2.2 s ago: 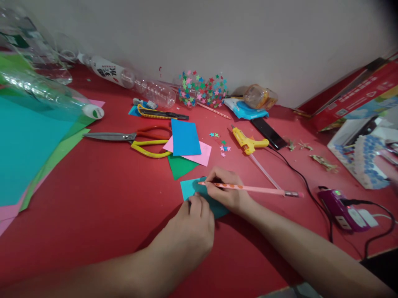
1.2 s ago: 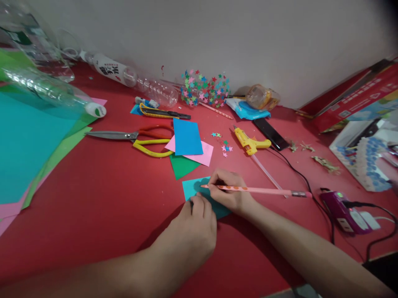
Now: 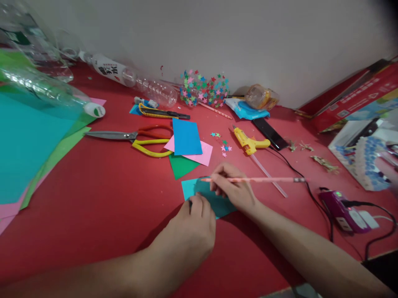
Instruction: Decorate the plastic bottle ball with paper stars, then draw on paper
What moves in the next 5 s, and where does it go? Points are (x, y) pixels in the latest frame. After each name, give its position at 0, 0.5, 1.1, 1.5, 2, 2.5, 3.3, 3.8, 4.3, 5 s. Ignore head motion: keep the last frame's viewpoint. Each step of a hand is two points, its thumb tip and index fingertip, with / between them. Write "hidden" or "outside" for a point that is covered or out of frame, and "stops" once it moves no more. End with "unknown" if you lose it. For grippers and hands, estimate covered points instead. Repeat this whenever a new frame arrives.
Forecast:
right hand: (213, 176)/(215, 182) (213, 185)/(213, 185) (211, 184)/(213, 185) (211, 184)/(212, 185) (210, 178)/(213, 181) (213, 180)/(216, 183) (213, 181)/(216, 185) (207, 183)/(210, 186) (211, 180)/(215, 185) (213, 181)/(217, 186)

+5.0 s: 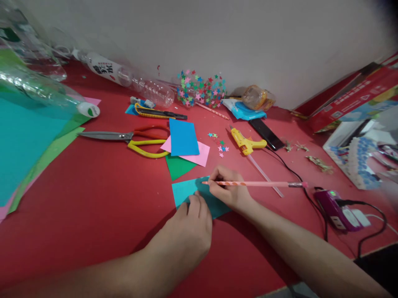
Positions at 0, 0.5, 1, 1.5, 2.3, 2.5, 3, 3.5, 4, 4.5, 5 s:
pink pencil: (254, 184) (251, 188) (251, 176) (251, 181) (252, 181) (253, 181) (257, 181) (254, 183) (251, 187) (257, 186) (259, 187)
left hand: (199, 220)/(206, 203) (199, 220)/(204, 203) (195, 218)/(199, 208) (198, 221)/(207, 201) stops
right hand: (209, 181)/(214, 186) (206, 187)/(211, 191) (210, 177)/(212, 178) (209, 183)/(212, 187) (209, 179)/(212, 183) (210, 179)/(212, 183) (212, 184)/(218, 185) (209, 183)/(214, 186) (205, 184)/(209, 187) (211, 181)/(216, 185) (211, 182)/(216, 186)

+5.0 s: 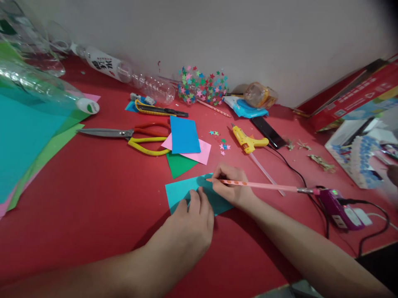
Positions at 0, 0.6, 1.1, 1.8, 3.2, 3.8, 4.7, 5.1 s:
pink pencil: (261, 185) (258, 189) (260, 188) (255, 174) (261, 174) (258, 177) (260, 182) (263, 179)

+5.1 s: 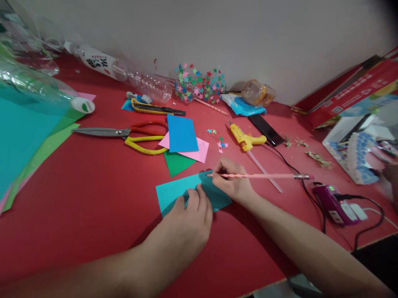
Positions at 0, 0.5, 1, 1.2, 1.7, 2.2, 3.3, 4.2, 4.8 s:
pink pencil: (260, 176) (260, 177) (257, 181) (256, 181) (260, 182) (256, 170) (255, 166) (255, 169) (259, 165)
right hand: (216, 174)/(218, 177) (214, 176)/(217, 179) (211, 181)/(215, 184) (210, 181)/(214, 184) (214, 171)/(216, 171) (213, 175)/(213, 175) (213, 175)/(215, 179) (213, 171)/(216, 175) (216, 174)/(220, 178)

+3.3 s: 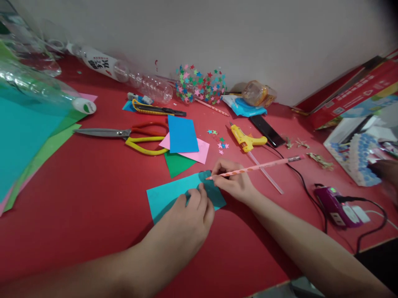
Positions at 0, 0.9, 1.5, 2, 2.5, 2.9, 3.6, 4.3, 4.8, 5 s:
pink pencil: (256, 167) (256, 170) (260, 167) (254, 172) (257, 175) (261, 173) (259, 178) (258, 174) stops

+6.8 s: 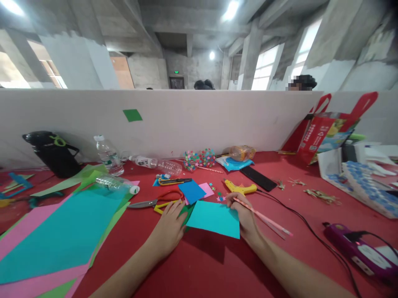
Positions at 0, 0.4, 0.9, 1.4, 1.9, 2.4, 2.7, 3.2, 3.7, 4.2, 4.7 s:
pink pencil: (261, 215) (265, 208) (226, 222) (221, 239) (217, 242) (208, 249) (208, 255) (204, 243) (197, 253) (200, 249) (199, 248)
small teal paper sheet: (215, 219) (219, 211) (197, 195) (197, 204) (195, 210) stops
left hand: (185, 224)/(191, 212) (193, 214)/(194, 207) (175, 229)/(181, 219) (167, 227)/(166, 218) (162, 231)/(167, 225) (161, 231)/(168, 226) (164, 231)/(171, 226) (161, 222)/(167, 221) (161, 184)/(158, 179) (170, 186)/(168, 179) (180, 191)/(181, 184)
right hand: (232, 206)/(229, 203) (235, 198)/(233, 194) (212, 199)/(212, 193) (210, 215)/(204, 207) (215, 213)/(207, 208) (205, 222)/(200, 217) (198, 222)/(197, 223) (188, 214)/(188, 217) (184, 231)/(183, 222) (187, 228)/(187, 226) (187, 224)/(186, 224)

